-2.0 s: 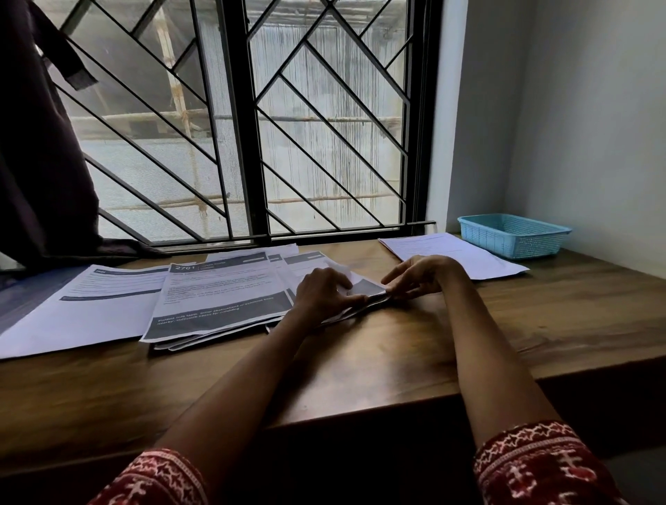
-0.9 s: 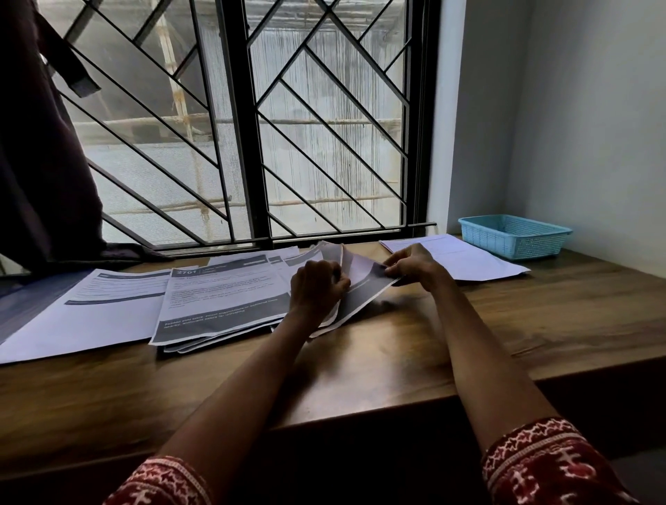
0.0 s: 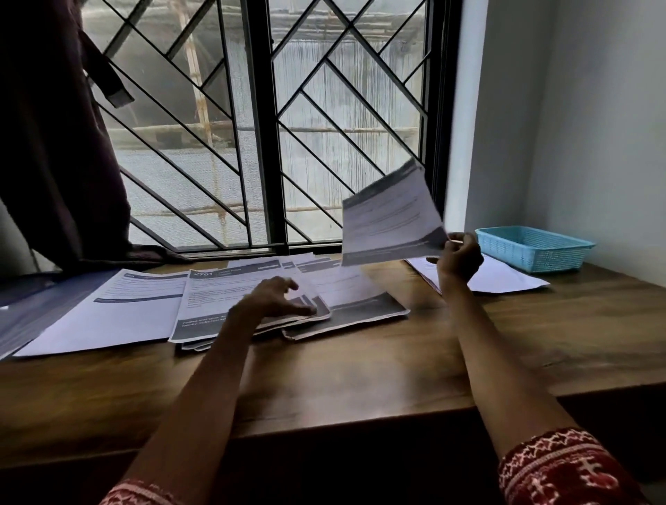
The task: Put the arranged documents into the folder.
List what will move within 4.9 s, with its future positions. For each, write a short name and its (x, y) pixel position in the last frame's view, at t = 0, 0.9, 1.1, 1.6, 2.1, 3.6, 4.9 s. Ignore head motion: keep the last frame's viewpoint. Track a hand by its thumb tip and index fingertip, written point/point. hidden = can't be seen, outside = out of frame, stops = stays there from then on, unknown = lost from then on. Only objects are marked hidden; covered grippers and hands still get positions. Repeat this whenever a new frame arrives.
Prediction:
stack of printed sheets with dark bands: (271, 298) (255, 300) (257, 295) (266, 297) (266, 299) (261, 297) (260, 295)
printed sheet with dark bands: (392, 219) (327, 249) (319, 267) (334, 281) hidden hidden hidden
left hand: (314, 311)/(298, 288) (260, 263)/(260, 250) (283, 269)/(285, 260) (332, 312)/(310, 294) (338, 318)/(314, 288) (360, 308)/(354, 264) (345, 293)/(346, 283)
right hand: (455, 245)/(453, 239) (396, 255)/(393, 249) (358, 267)/(354, 261) (343, 279)/(325, 277) (362, 299)/(343, 274) (373, 269)/(370, 269) (373, 255)/(366, 260)

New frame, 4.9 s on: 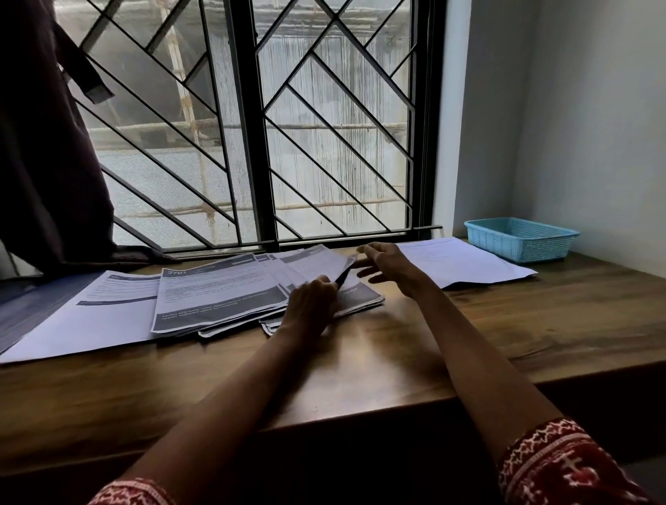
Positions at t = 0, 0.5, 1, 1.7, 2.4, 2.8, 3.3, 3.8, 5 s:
printed sheet with dark bands: hidden hidden hidden (373, 257) (391, 199) (362, 245) (308, 252) (316, 271) hidden
left hand: (336, 288)/(336, 278) (341, 290)/(335, 289) (336, 283)/(327, 285) (331, 299)/(328, 295) (298, 311)/(281, 282) (272, 295)/(271, 288) (257, 268)/(256, 263) (317, 312)/(303, 300) (311, 294)/(302, 293)
right hand: (363, 249)/(356, 255) (373, 283)/(370, 279) (370, 263)/(371, 272) (425, 239)/(417, 230) (452, 242)/(454, 227) (431, 250)/(429, 237) (368, 258)/(364, 242) (340, 285)/(327, 274) (353, 273)/(357, 275)

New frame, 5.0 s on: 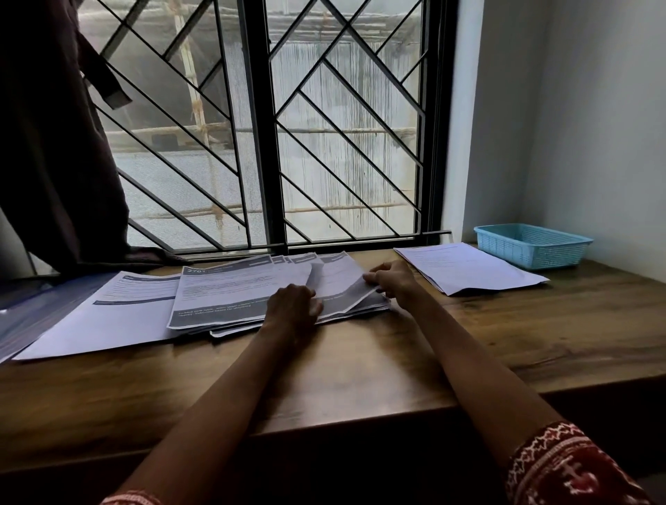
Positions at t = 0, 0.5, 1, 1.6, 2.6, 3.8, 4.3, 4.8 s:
printed sheet with dark bands: hidden hidden hidden hidden (419, 199) (335, 261) hidden hidden
left hand: (321, 297)/(312, 296) (342, 313)/(308, 308) (343, 312)/(309, 308) (321, 294)/(310, 295) (317, 290)/(307, 303) (325, 300)/(306, 274) (292, 290)/(311, 240) (337, 307)/(317, 295)
right hand: (362, 277)/(367, 279) (374, 269)/(369, 277) (385, 276)/(379, 277) (388, 283)/(386, 281) (461, 233)/(462, 224) (361, 257)/(358, 260) (385, 289)/(381, 292) (372, 276)/(369, 276)

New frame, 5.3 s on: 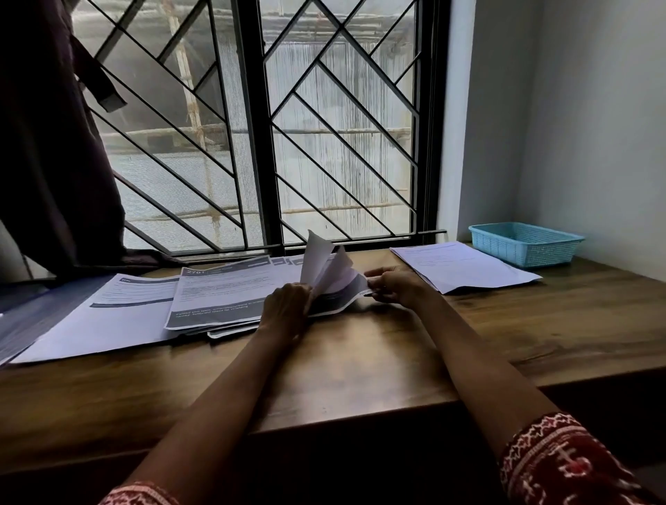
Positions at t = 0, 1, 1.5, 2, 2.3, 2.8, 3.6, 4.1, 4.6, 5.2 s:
stack of printed sheets with dark bands: (258, 292) (247, 293) (258, 293) (253, 293) (249, 296) (263, 291) (256, 291) (269, 290) (268, 288) (271, 284)
printed sheet with dark bands: hidden (356, 260) (414, 202) (358, 249) (334, 248) hidden hidden hidden hidden hidden
left hand: (307, 302)/(308, 290) (304, 280)/(301, 284) (305, 292)/(304, 291) (274, 285)/(277, 264) (275, 282)/(285, 258) (304, 311)/(311, 305) (320, 303)/(310, 300) (259, 261)/(261, 268) (205, 299)/(192, 295) (216, 302)/(216, 285)
right hand: (369, 285)/(363, 277) (399, 257)/(394, 249) (458, 234)/(471, 213) (411, 251)/(412, 232) (386, 256)/(387, 235) (378, 274)/(374, 276) (376, 257)/(370, 270) (383, 258)/(384, 279) (323, 279)/(336, 282) (309, 293)/(315, 287)

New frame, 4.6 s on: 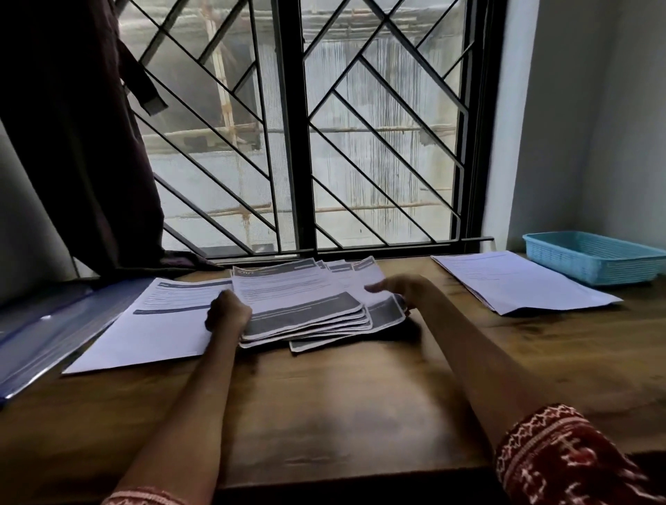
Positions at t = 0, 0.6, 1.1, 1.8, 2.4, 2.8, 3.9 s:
stack of printed sheets with dark bands: (307, 301) (310, 298) (309, 238) (346, 237) (353, 245) (347, 252) (298, 254)
left hand: (242, 310)/(229, 304) (252, 313)/(252, 295) (264, 271)/(260, 274) (275, 244)/(266, 234) (279, 212)/(269, 210) (269, 229)/(262, 225) (279, 285)/(275, 287)
right hand: (364, 292)/(377, 295) (350, 307)/(356, 301) (363, 284)/(360, 266) (380, 238)/(386, 220) (382, 201)/(393, 203) (383, 211)/(404, 206) (383, 253)/(380, 275)

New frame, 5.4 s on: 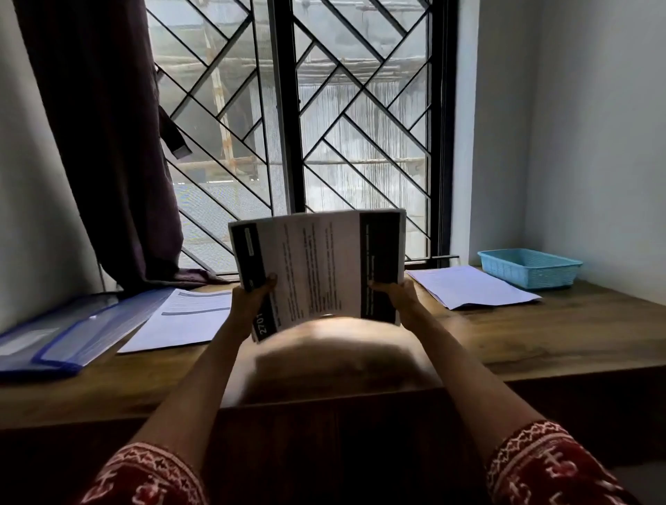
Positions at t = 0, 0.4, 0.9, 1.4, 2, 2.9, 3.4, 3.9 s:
stack of printed sheets with dark bands: (321, 269) (324, 285) (331, 278) (321, 257) (324, 256) (392, 287) (376, 291) (382, 289)
stack of plain text pages: (267, 310) (267, 310) (267, 310) hidden hidden (298, 296) (294, 296) (292, 296)
left hand: (275, 280)/(270, 279) (274, 280)/(262, 289) (265, 221)/(259, 212) (289, 239)/(287, 240) (302, 287)/(294, 285) (355, 296)/(342, 288) (345, 299)/(345, 297) (345, 298)/(338, 303)
right hand: (370, 289)/(374, 281) (361, 269)/(405, 234) (356, 235)/(355, 225) (364, 239)/(364, 234) (363, 270)/(362, 265) (426, 285)/(435, 275) (411, 291)/(417, 281) (418, 290)/(424, 278)

